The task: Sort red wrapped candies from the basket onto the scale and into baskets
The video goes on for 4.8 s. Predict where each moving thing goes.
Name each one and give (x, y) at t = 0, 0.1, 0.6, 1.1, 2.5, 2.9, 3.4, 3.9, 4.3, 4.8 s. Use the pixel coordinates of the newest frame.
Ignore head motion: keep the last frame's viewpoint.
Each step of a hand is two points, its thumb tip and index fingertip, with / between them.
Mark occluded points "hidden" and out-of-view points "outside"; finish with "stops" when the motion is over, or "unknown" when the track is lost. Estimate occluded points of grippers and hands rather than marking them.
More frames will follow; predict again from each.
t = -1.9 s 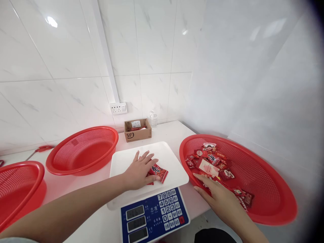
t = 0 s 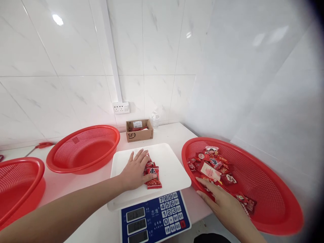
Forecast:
bunch of red wrapped candies: (152, 174) (152, 174) (154, 173) (156, 174) (143, 160) (144, 160) (142, 163) (147, 166) (144, 161) (139, 160)
left hand: (157, 175)/(151, 161) (157, 175)/(151, 166) (156, 163)/(154, 155) (158, 190)/(157, 156) (147, 158)/(148, 157) (148, 160)/(148, 157) (144, 164)/(143, 157) (150, 169)/(150, 161) (148, 164)/(146, 156) (142, 164)/(141, 155)
right hand: (200, 189)/(197, 179) (199, 189)/(197, 179) (200, 189)/(197, 180) (169, 188)/(168, 167) (140, 162)/(143, 146) (146, 165)/(143, 147) (171, 179)/(164, 174) (156, 164)/(152, 160) (153, 165)/(152, 151) (146, 169)/(147, 152)

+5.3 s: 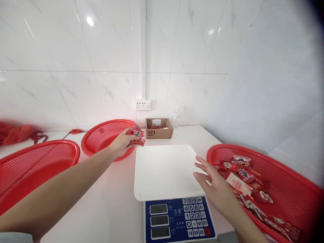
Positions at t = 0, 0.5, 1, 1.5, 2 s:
bunch of red wrapped candies: (136, 136) (121, 129) (119, 130) (118, 131) (121, 147)
left hand: (140, 138)/(138, 131) (126, 131)/(122, 126) (124, 132)/(120, 128) (122, 130)/(121, 129) (127, 134)/(124, 131)
right hand: (196, 171)/(195, 157) (226, 181)/(225, 169) (224, 183)/(221, 172) (222, 183)/(220, 172) (221, 185)/(218, 173)

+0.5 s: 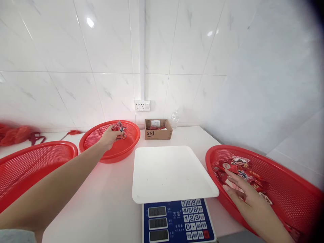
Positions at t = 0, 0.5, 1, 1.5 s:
bunch of red wrapped candies: (119, 130) (118, 131) (117, 132) (120, 148)
right hand: (226, 183)/(224, 171) (223, 185)/(220, 174) (221, 185)/(219, 174) (220, 187)/(218, 175)

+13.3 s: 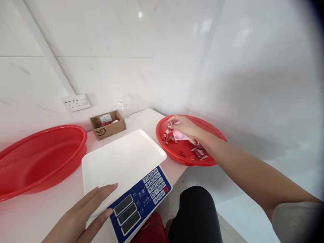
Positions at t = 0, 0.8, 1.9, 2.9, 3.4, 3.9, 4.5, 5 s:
pink wrapped candy: (179, 136) (143, 153) (135, 166) (133, 163) stops
dark red candy packet with white label: hidden hidden hidden hidden hidden hidden (145, 133) (127, 150)
left hand: (107, 209)/(114, 185) (110, 203)/(118, 182) (138, 171)/(134, 153) (135, 166)/(133, 150) (132, 168)/(133, 151) (133, 168)/(133, 152) (133, 165)/(127, 145) unknown
right hand: (170, 127)/(167, 123) (134, 149)/(129, 139) (136, 155)/(131, 146) (172, 142)/(170, 138) unknown

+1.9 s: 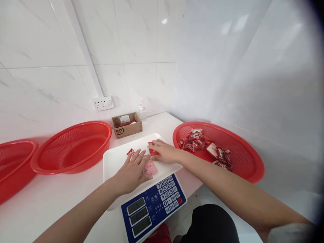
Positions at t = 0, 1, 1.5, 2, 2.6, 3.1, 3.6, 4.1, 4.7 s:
dark red candy packet with white label: hidden hidden hidden hidden (162, 138) (143, 152) stops
small bright red wrapped candy: hidden hidden hidden hidden hidden (152, 145) (152, 142) (156, 145) (162, 147)
left hand: (152, 175)/(150, 156) (150, 169)/(149, 153) (147, 171)/(148, 154) (147, 171)/(148, 154) (149, 168)/(144, 147) unknown
right hand: (152, 158)/(147, 148) (190, 150)/(187, 145) unknown

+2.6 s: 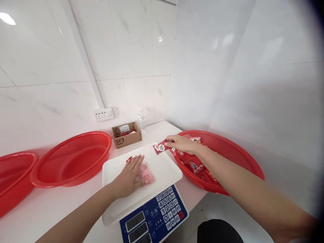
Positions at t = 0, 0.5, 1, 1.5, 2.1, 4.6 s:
dark red candy packet with white label: (160, 147) (143, 162) stops
small bright red wrapped candy: hidden (151, 155) (151, 152) (155, 154) (161, 157) (173, 152)
right hand: (164, 143)/(164, 146) (146, 160)/(146, 159) (146, 157)/(144, 155) (150, 159)/(147, 156) (158, 159)/(152, 156) (175, 154)/(169, 149)

